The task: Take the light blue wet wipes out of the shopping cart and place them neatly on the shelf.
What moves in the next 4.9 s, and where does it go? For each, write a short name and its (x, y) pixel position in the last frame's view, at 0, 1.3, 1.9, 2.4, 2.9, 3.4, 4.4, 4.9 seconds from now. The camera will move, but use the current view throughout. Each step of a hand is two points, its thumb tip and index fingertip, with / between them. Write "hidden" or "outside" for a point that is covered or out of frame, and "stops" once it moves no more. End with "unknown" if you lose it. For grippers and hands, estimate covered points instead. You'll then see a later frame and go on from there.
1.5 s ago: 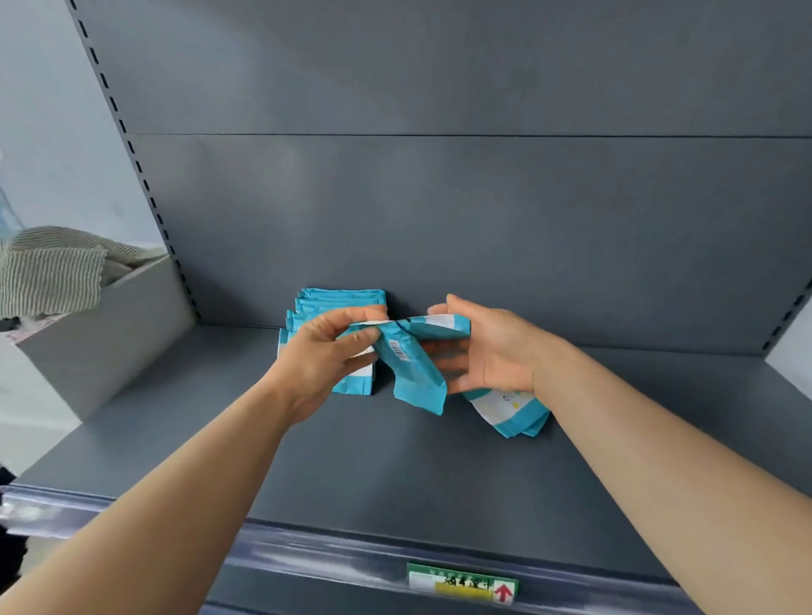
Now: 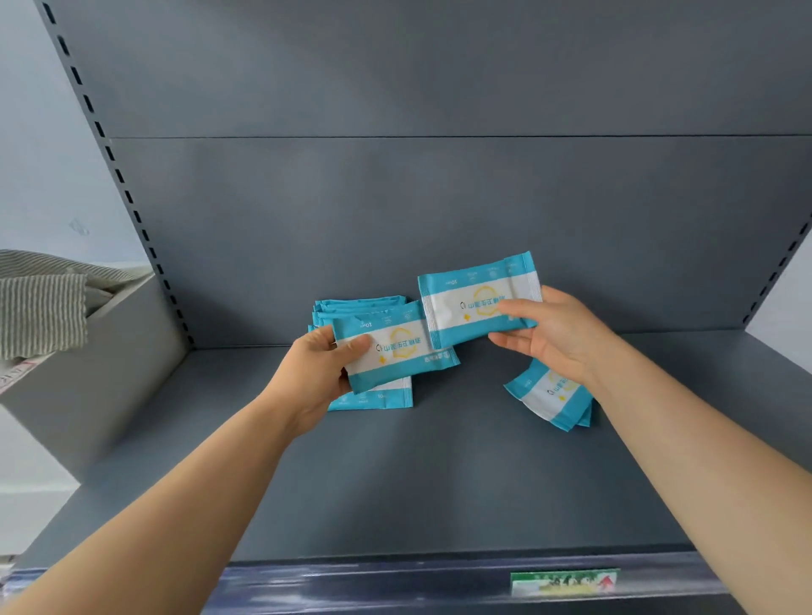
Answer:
bunch of light blue wet wipe packs: (431, 327) (434, 383) (366, 386) (342, 378) (321, 370) (321, 374) (331, 375) (365, 391)
bunch of light blue wet wipe packs: (553, 393) (556, 391) (481, 371) (421, 375) (401, 375) (411, 381) (381, 429) (377, 391)
left hand: (367, 339)/(376, 328) (409, 367)/(402, 354) (348, 389)/(345, 369) (328, 368)/(320, 362) (340, 381)/(325, 358) (332, 387)/(319, 369) (349, 379)/(341, 365) (347, 404)/(342, 357)
right hand: (494, 307)/(491, 293) (552, 391)/(558, 353) (502, 374)/(487, 343) (437, 372)/(430, 340) (427, 355)/(427, 327) (479, 350)/(464, 334) (370, 400)/(379, 393) (393, 392)/(400, 351)

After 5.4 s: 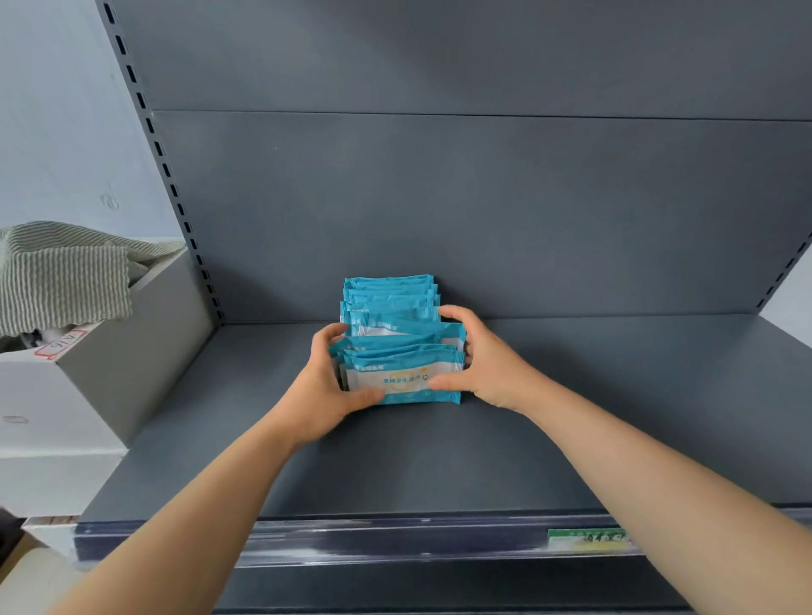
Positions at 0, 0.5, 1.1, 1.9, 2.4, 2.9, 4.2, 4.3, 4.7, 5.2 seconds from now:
bunch of light blue wet wipe packs: (401, 351) (397, 364) (396, 369) (395, 357) (393, 357) hidden hidden hidden hidden hidden
bunch of light blue wet wipe packs: (403, 377) (403, 378) (408, 388) (396, 368) (395, 369) (376, 379) stops
left hand: (382, 395)/(352, 328) (382, 373)/(358, 351) (382, 411)/(346, 347) (381, 381)/(351, 332) (368, 384)/(355, 341) (506, 362)/(492, 327) outside outside outside outside
right hand: (424, 387)/(432, 314) (420, 364)/(425, 341) (435, 393)/(450, 364) (422, 367)/(425, 334) (443, 359)/(437, 362) (563, 363)/(558, 329) outside outside outside outside

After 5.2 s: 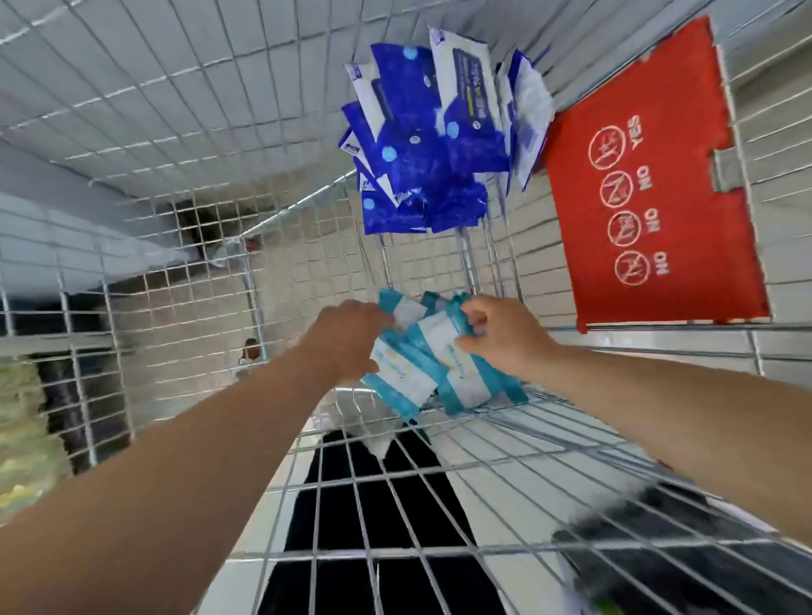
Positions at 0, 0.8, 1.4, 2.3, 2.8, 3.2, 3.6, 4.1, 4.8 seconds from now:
bunch of light blue wet wipe packs: (403, 368) (407, 345) (362, 328) hidden hidden hidden hidden hidden hidden
bunch of light blue wet wipe packs: (458, 359) (491, 358) (475, 365) hidden hidden hidden hidden hidden hidden
left hand: (376, 361)/(392, 316) (403, 354)/(381, 332) (362, 347)/(353, 314) unknown
right hand: (456, 343)/(462, 317) (502, 338)/(501, 328) (468, 354)/(475, 329) unknown

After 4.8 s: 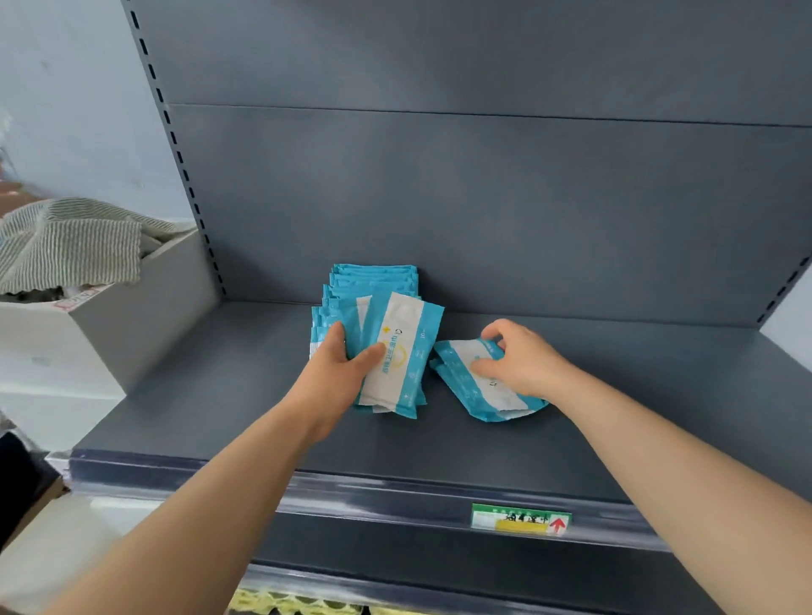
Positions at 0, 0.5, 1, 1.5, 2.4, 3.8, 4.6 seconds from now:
bunch of light blue wet wipe packs: (391, 351) (402, 354) (424, 378) (373, 366) (353, 369) (350, 409) hidden
bunch of light blue wet wipe packs: (488, 379) (503, 392) (503, 392) (484, 375) (424, 342) (344, 368) (344, 387)
left hand: (383, 343)/(376, 333) (370, 332)/(377, 330) (418, 346)/(398, 337) (354, 375)/(365, 340) (330, 361)/(306, 363) (338, 405)/(326, 369) (338, 411)/(333, 340)
right hand: (473, 361)/(484, 333) (467, 342)/(467, 338) (446, 329)/(443, 328) (476, 368)/(507, 367) (433, 343)/(433, 332) (381, 382)/(403, 342) (381, 419)/(398, 353)

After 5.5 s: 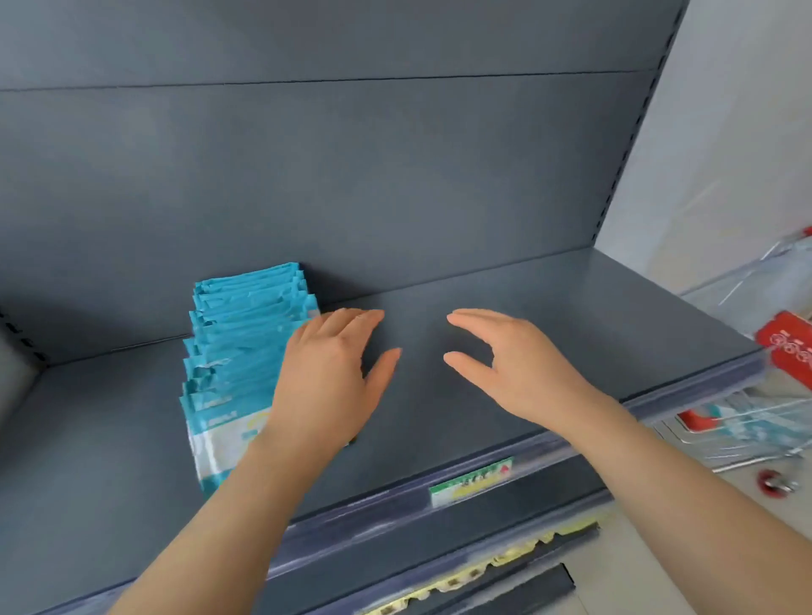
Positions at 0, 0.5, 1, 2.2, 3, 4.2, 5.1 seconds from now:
bunch of light blue wet wipe packs: hidden hidden outside (740, 426) (763, 436) (724, 382) (809, 282)
bunch of light blue wet wipe packs: hidden hidden outside (778, 427) (795, 422) (761, 377) outside
left hand: (395, 349)/(375, 321) outside/(789, 356) outside (739, 415)/(718, 409) (770, 427)/(750, 422) (730, 376)/(728, 372) outside/(804, 282)
right hand: (445, 353)/(442, 312) outside outside (785, 417)/(768, 408) (800, 409)/(799, 410) (767, 369)/(766, 371) outside

